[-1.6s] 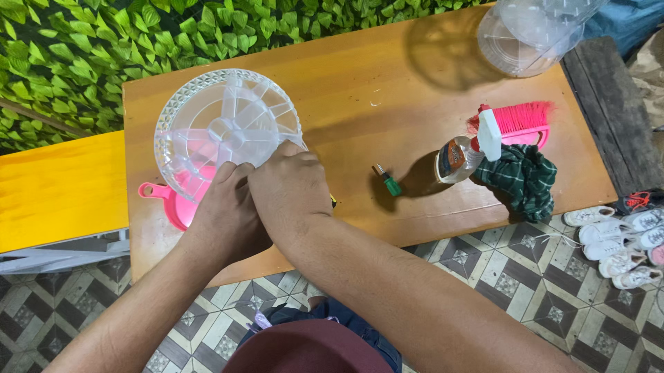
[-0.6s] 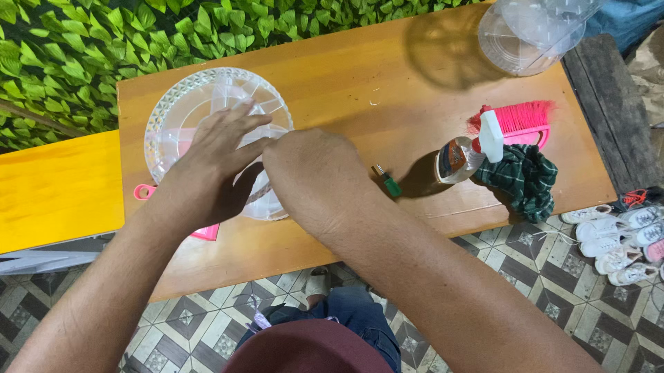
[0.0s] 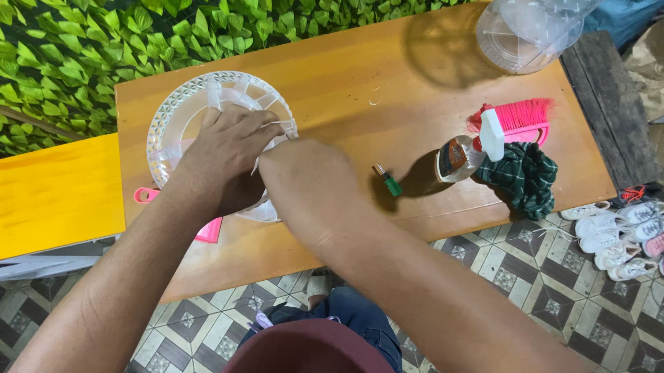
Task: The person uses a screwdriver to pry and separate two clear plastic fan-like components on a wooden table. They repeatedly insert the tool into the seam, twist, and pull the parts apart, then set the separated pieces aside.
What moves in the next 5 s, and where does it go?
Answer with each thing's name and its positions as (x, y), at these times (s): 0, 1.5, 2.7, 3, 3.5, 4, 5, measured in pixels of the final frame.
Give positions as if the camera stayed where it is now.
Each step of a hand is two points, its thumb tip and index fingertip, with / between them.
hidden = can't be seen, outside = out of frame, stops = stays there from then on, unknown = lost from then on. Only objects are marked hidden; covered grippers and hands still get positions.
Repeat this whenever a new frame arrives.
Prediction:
yellow and black screwdriver: hidden hidden hidden (288, 135) (287, 141) (341, 158) (352, 196)
left hand: (261, 171)/(279, 130) (250, 140)/(263, 103) (237, 146)/(263, 111) (244, 143)/(272, 116) (245, 140)/(270, 113) (259, 139)/(270, 119) (273, 138)/(260, 129)
right hand: (288, 182)/(287, 180) (286, 166)/(291, 161) (290, 172)/(293, 163) (284, 182)/(296, 161) (278, 178)/(294, 164) (342, 164)/(344, 150) (361, 210)/(362, 203)

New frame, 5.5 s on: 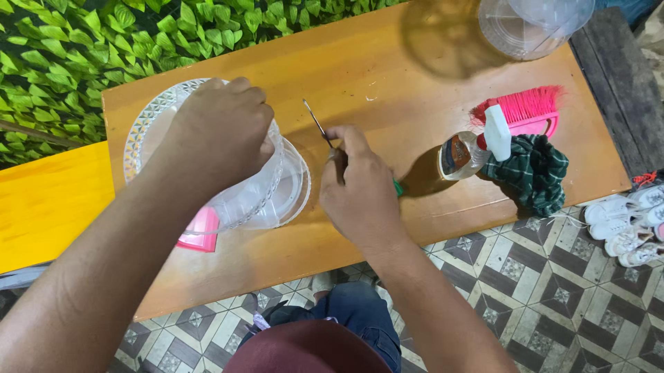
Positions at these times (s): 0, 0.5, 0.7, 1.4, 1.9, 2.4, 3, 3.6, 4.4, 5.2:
clear plastic tiered organizer: (220, 159) (220, 159) (219, 160) (217, 162) (218, 163) (230, 162) (227, 133) (214, 97) (185, 99) (185, 99)
clear plastic tiered organizer: (535, 16) (535, 16) (535, 16) (535, 16) (535, 16) (535, 16) (535, 16) (535, 16) (535, 16) (542, 3)
yellow and black screwdriver: (332, 148) (313, 146) (305, 145) (279, 141) (280, 141) (334, 182) (305, 174) (291, 143) (320, 102) (556, 50)
left hand: (263, 141)/(250, 131) (170, 148)/(155, 108) (177, 159)/(166, 124) (180, 163)/(161, 128) (182, 164)/(159, 130) (140, 195)/(164, 181) (236, 208)/(241, 195) (210, 155)/(222, 159) (228, 167)/(231, 167) (253, 169)/(250, 171)
right hand: (336, 160)/(333, 139) (294, 159)/(277, 125) (288, 160)/(288, 141) (281, 166)/(280, 133) (281, 164)/(274, 122) (320, 180)/(325, 187) (291, 172)/(294, 160) (281, 146)/(284, 140) (313, 104)/(323, 85) outside

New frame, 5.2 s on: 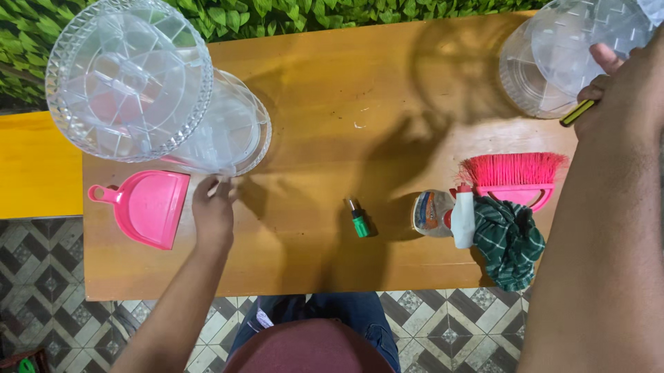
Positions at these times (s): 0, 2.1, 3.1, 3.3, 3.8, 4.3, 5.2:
clear plastic tiered organizer: (581, 50) (546, 61) (345, 74) (326, 92) (285, 134) (262, 171) (238, 239)
yellow and black screwdriver: (581, 110) hidden (407, 136) (397, 164) (359, 231) (343, 224) (405, 238)
stubby green screwdriver: (359, 221) (359, 221) (359, 221) (359, 221) (359, 221) (348, 225) (412, 237)
left hand: (224, 178)/(224, 176) (558, 9)/(553, 8) (306, 115)/(307, 103) (282, 141)/(282, 119) (242, 193)/(246, 178) (213, 236)/(216, 214) (162, 301)/(166, 264)
right hand: outside/(634, 44) (630, 39)/(635, 36) (397, 133)/(405, 135) (380, 163)/(375, 165) (354, 235)/(357, 226) (347, 236)/(356, 219) (403, 238)/(420, 245)

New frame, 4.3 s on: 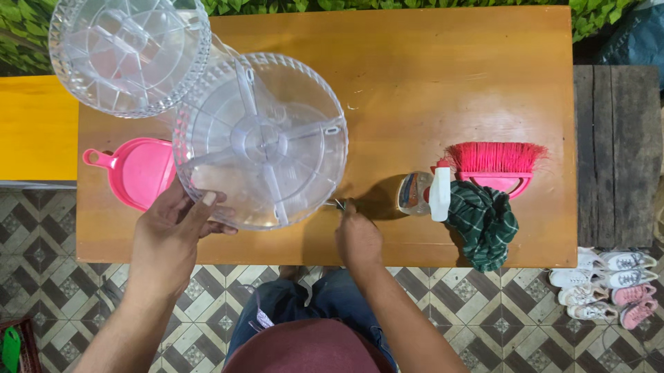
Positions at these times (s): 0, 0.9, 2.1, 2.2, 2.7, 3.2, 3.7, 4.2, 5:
clear plastic tiered organizer: (145, 57) (145, 57) (194, 45) (210, 46) (347, 41) (433, 49) (458, 50) (462, 72) (462, 72)
clear plastic tiered organizer: (261, 142) (235, 209) (222, 203) stops
yellow and black screwdriver: (338, 205) (398, 222) (269, 65) (284, 66) (437, 64) (530, 74) (565, 53) (460, 109) (276, 207)
stubby green screwdriver: (343, 207) (407, 221) hidden hidden (391, 225) stops
left hand: (210, 196)/(215, 177) (157, 259)/(163, 225) (89, 46)/(118, 48) (113, 50)/(137, 47) (279, 38)/(274, 55) (388, 40)/(379, 46) (410, 28)/(408, 33) (386, 39)/(368, 50) (141, 164)/(156, 143)
right hand: (341, 218)/(351, 202) (395, 222)/(412, 229) (233, 35)/(232, 39) (249, 33)/(249, 39) (419, 33)/(406, 36) (522, 42)/(515, 41) (554, 34)/(545, 31) (609, 27)/(588, 48) (274, 217)/(285, 171)

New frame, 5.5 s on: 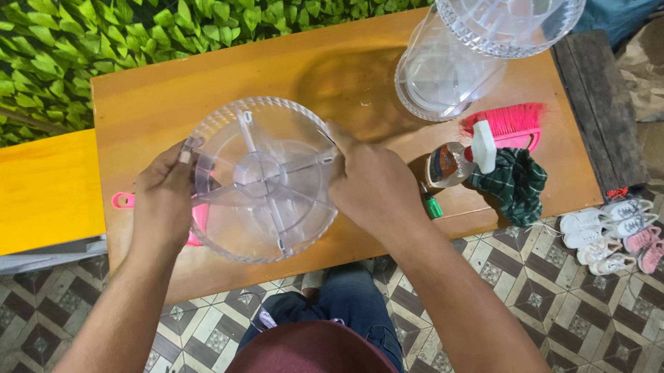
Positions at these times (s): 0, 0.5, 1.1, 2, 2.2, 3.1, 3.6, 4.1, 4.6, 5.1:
clear plastic tiered organizer: (265, 181) (251, 176) (246, 167) (237, 163) (241, 162) stops
yellow and black screwdriver: (334, 143) (265, 170) (310, 180) (295, 188) (297, 184) (323, 142) (344, 125) (374, 127) (371, 165) hidden
left hand: (187, 158)/(206, 148) (169, 181)/(193, 168) (188, 221)/(188, 194) (261, 224)/(290, 194) (269, 224)/(287, 203) (246, 205)/(260, 181) (245, 201)/(258, 174) (261, 202)/(263, 173) (265, 207)/(272, 180) (268, 210)/(275, 181)
right hand: (339, 157)/(335, 122) (304, 224)/(274, 161) (334, 229)/(320, 166) (317, 223)/(316, 215) (314, 219)/(315, 212) (299, 194)/(298, 189) (320, 180)/(318, 174) (321, 180)/(325, 171) (322, 213)/(321, 202) (326, 222)/(323, 216)

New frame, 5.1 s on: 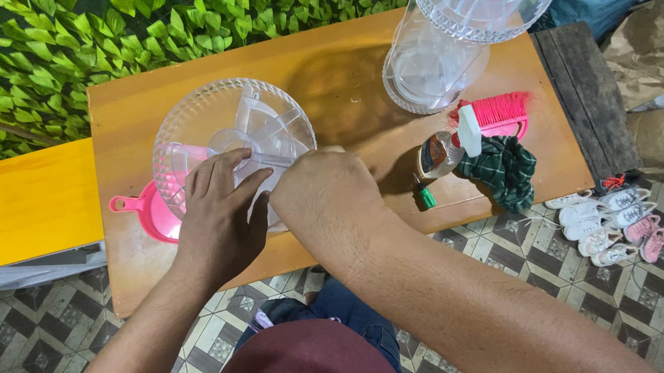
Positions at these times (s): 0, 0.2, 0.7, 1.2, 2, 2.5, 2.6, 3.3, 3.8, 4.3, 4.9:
clear plastic tiered organizer: (236, 155) (235, 156) (235, 154) (230, 159) (236, 166) (238, 169) (240, 168) (239, 173) (235, 172) (238, 166) (242, 165)
yellow and black screwdriver: hidden hidden hidden hidden hidden hidden hidden (352, 117) (364, 123) (306, 163) (303, 164)
left hand: (262, 201)/(267, 172) (261, 201)/(267, 172) (262, 199)/(272, 168) (257, 203)/(261, 186) (266, 197)/(275, 175) (270, 191)/(264, 138) (269, 189)/(265, 138) (174, 171)/(159, 145) (180, 160)/(140, 142) (180, 158)/(137, 142) (187, 159)/(141, 141)
right hand: (319, 209)/(316, 204) (313, 204)/(313, 200) (302, 209)/(304, 199) (285, 199)/(285, 191) (313, 164)/(301, 155) (318, 169)/(315, 154) (315, 170)/(312, 156) (316, 180)/(314, 169) (302, 190)/(318, 165) (295, 180)/(331, 162) (308, 173)/(323, 156)

